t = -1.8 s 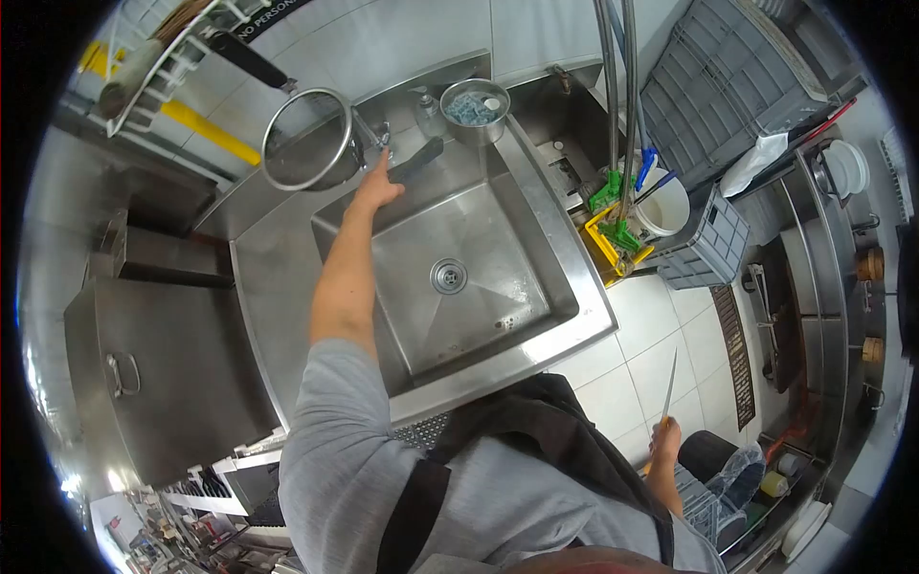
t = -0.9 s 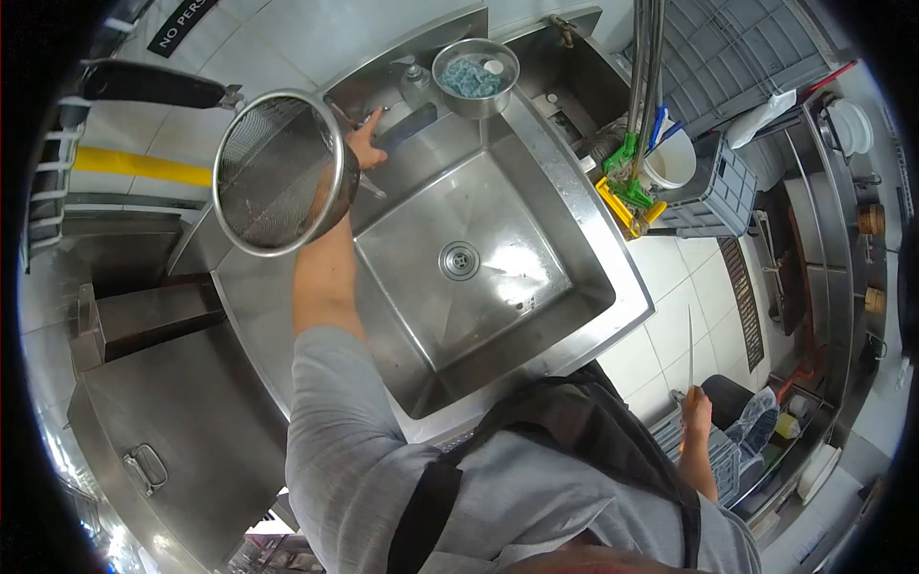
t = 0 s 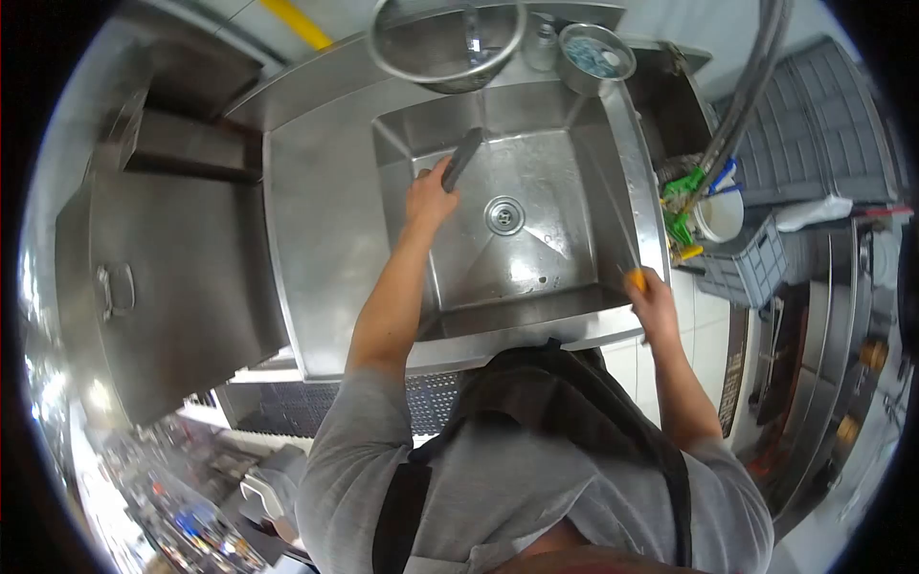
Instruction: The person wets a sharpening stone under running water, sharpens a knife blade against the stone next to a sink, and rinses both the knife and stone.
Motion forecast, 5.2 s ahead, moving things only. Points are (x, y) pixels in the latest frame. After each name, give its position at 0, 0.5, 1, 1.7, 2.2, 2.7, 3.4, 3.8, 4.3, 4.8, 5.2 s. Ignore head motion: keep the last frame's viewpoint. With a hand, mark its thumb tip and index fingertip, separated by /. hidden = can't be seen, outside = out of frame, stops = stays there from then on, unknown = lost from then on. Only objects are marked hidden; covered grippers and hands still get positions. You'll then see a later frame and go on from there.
dark gray sharpening stone: (459, 161) (457, 178) (367, 253) (384, 255) (375, 259) (356, 261) (347, 269) (331, 271) (316, 278) (288, 270) (288, 270)
orange-handled knife: (626, 251) (558, 178) (491, 134) (423, 286) (419, 275) (413, 265) (376, 223) (398, 257) (381, 240) (403, 255) (377, 232)
left hand: (453, 192)/(442, 162) (460, 188)/(452, 186) (347, 263)/(363, 260) (354, 276)/(367, 268) (356, 276)/(362, 269) (369, 290)/(348, 276) (389, 301)/(357, 281) (387, 300)/(356, 279) (386, 300)/(355, 281) (374, 287)/(344, 270) (353, 220)/(340, 202)
right hand: (628, 285)/(633, 272) (572, 204)/(579, 188) (503, 154)/(516, 152) (439, 305)/(465, 309) (426, 287)/(449, 296) (417, 276)/(437, 288) (375, 228)/(397, 231) (402, 269)/(426, 271) (383, 250)/(408, 255) (408, 268)/(432, 272) (380, 236)/(402, 240)

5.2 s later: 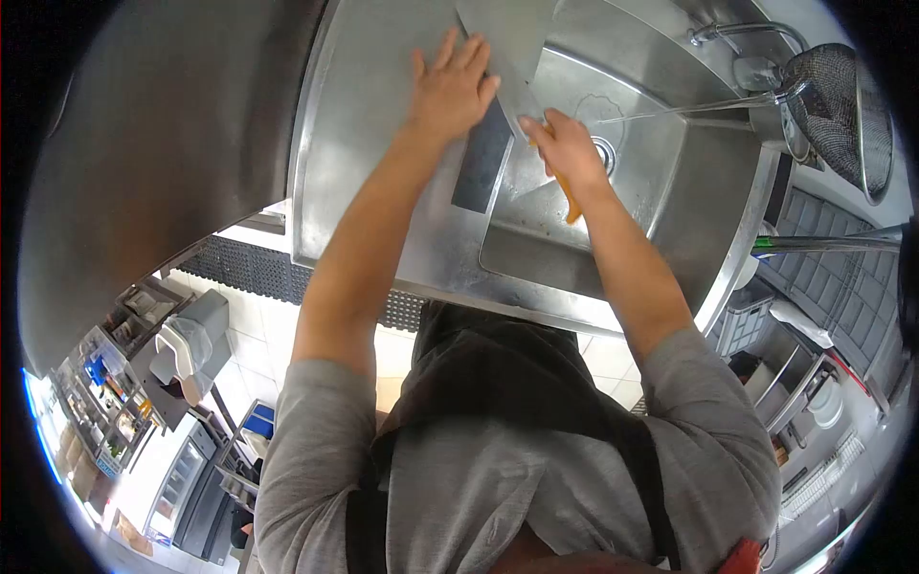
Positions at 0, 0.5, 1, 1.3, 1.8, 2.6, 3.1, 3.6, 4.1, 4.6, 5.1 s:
orange-handled knife: (517, 115) (540, 139) (508, 112) (520, 166) (538, 193) (507, 71) (506, 80) (509, 90) (504, 85) (537, 122) (570, 146)
left hand: (496, 81)/(488, 49) (509, 103)/(507, 79) (481, 78)/(466, 51) (492, 138)/(483, 108) (504, 164)/(504, 143) (477, 32)/(466, 10) (477, 38)/(465, 14) (483, 58)/(469, 30) (478, 50)/(464, 20) (508, 90)/(497, 60) (550, 118)/(536, 89)
right hand: (524, 124)/(540, 143) (544, 159)/(558, 173) (519, 125)/(534, 134) (528, 191)/(543, 199) (546, 224)/(560, 235) (509, 79)/(531, 94) (516, 97)/(533, 105) (517, 108)/(538, 117) (511, 97)/(528, 105) (544, 145)/(561, 158) (574, 171)/(594, 187)

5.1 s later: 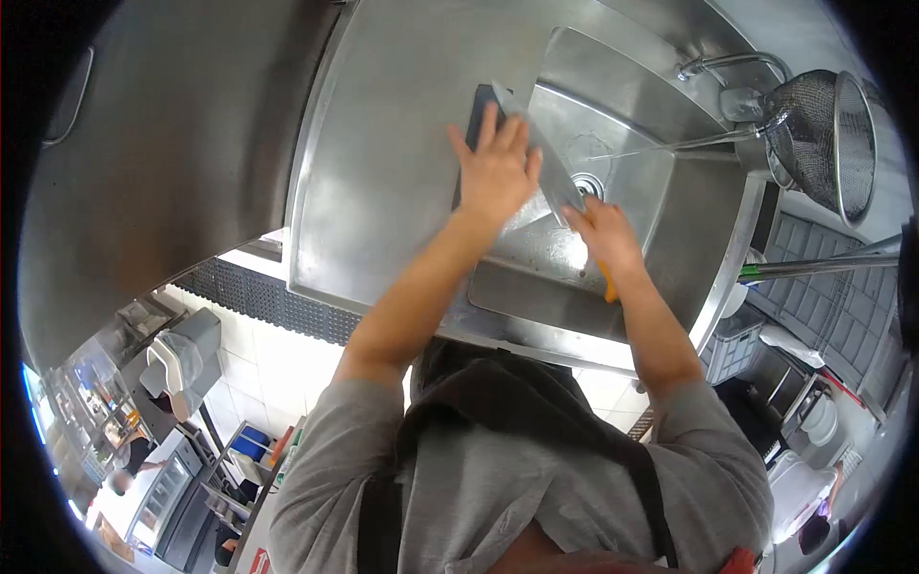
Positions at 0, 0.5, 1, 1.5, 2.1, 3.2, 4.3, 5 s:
dark gray sharpening stone: (480, 146) (480, 146) (480, 146) (480, 146) (480, 146) (513, 143) (703, 166) (487, 178)
orange-handled knife: (557, 187) (540, 189) (497, 118) (495, 95) (504, 156) (618, 128) (718, 258) (657, 156)
left hand: (538, 159)/(526, 131) (521, 159)/(504, 128) (467, 83)/(451, 64) (465, 63)/(449, 40) (489, 132)/(463, 94) (511, 156)/(463, 124) (668, 169)/(650, 129) (489, 200)/(456, 164)
right hand: (560, 211)/(580, 226) (546, 216)/(566, 227) (504, 132)/(520, 141) (499, 114)/(518, 119) (512, 179)/(528, 177) (613, 154)/(622, 151) (700, 304)/(716, 280) (659, 200)/(682, 173)

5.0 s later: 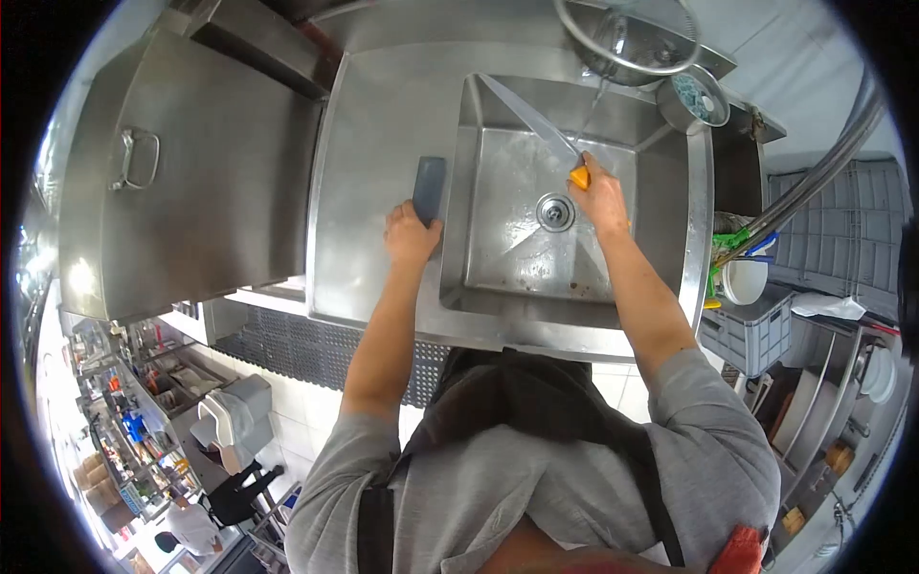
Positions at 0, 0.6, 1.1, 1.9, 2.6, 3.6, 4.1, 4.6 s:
orange-handled knife: (556, 143) (444, 222) (407, 224) (468, 248) (473, 220) (419, 192) (406, 185) (441, 194)
left hand: (436, 222)/(407, 200) (428, 233)/(414, 206) (391, 229)/(375, 212) (452, 252)/(436, 225) (460, 215)/(448, 190) (401, 192)/(389, 176) (384, 188)/(371, 174) (422, 198)/(409, 177)
right hand: (572, 180)/(585, 149) (465, 253)/(467, 227) (430, 241)/(432, 226) (490, 274)/(495, 255) (500, 252)/(505, 231) (441, 217)/(443, 201) (426, 200)/(429, 185) (464, 220)/(465, 201)

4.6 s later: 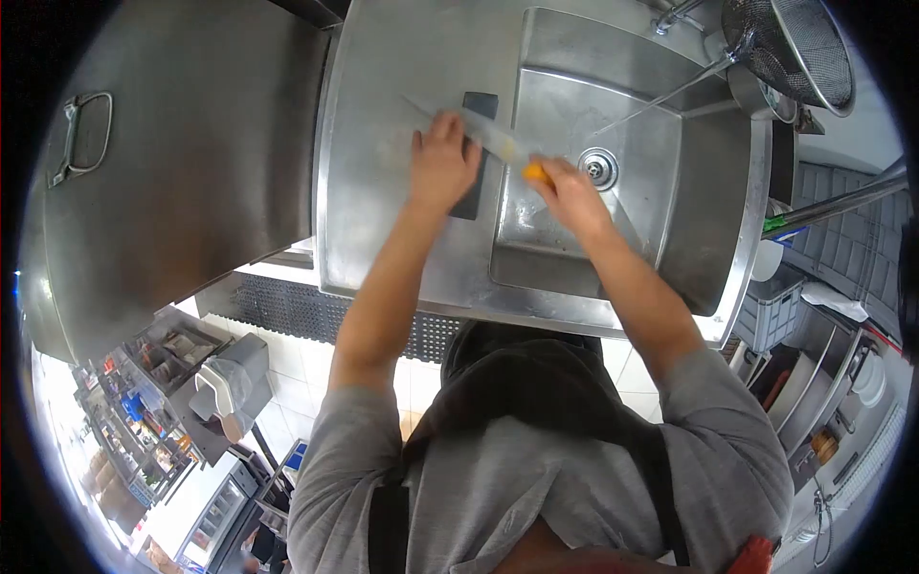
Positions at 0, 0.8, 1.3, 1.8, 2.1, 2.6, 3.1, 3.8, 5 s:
orange-handled knife: (503, 146) (497, 168) (492, 174) (538, 189) (553, 235) (466, 195) (462, 194) (545, 161) (478, 213)
left hand: (477, 148)/(459, 121) (461, 167)/(446, 145) (460, 183)/(439, 153) (512, 186)/(497, 155) (530, 232)/(516, 198) (430, 204)/(412, 181) (433, 202)/(411, 178) (519, 159)/(503, 122) (454, 226)/(428, 197)
right hand: (533, 181)/(534, 158) (527, 201)/(528, 180) (520, 201)/(521, 177) (563, 232)/(567, 208) (579, 285)/(585, 260) (498, 219)/(499, 197) (498, 209)/(495, 187) (574, 202)/(576, 174) (520, 240)/(511, 212)

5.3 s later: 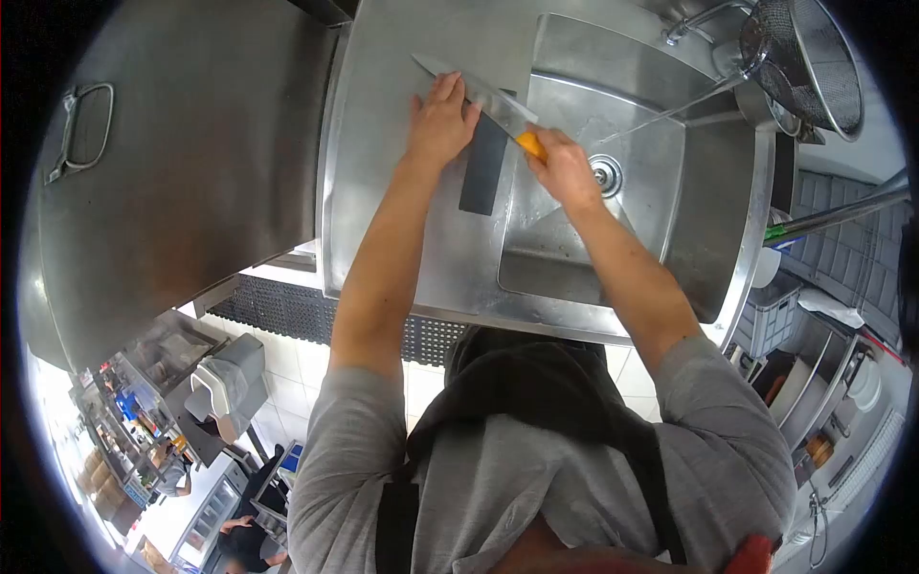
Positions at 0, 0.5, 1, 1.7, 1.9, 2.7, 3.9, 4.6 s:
dark gray sharpening stone: (487, 152) (487, 152) (487, 152) (487, 152) (487, 152) (487, 152) (467, 87) (501, 191)
orange-handled knife: (507, 116) (524, 132) (502, 170) (547, 229) (546, 226) (502, 98) (502, 64) (528, 154)
left hand: (478, 112)/(460, 83) (493, 117)/(479, 88) (467, 165)/(449, 134) (500, 186)/(484, 150) (513, 185)/(497, 146) (463, 58)/(440, 28) (465, 96)/(428, 78) (492, 250)/(470, 202)
right hand: (534, 158)/(531, 127) (544, 175)/(545, 147) (528, 211)/(527, 183) (564, 259)/(562, 261) (564, 256)/(566, 263) (511, 119)/(526, 127) (509, 76)/(524, 91) (539, 174)/(553, 186)

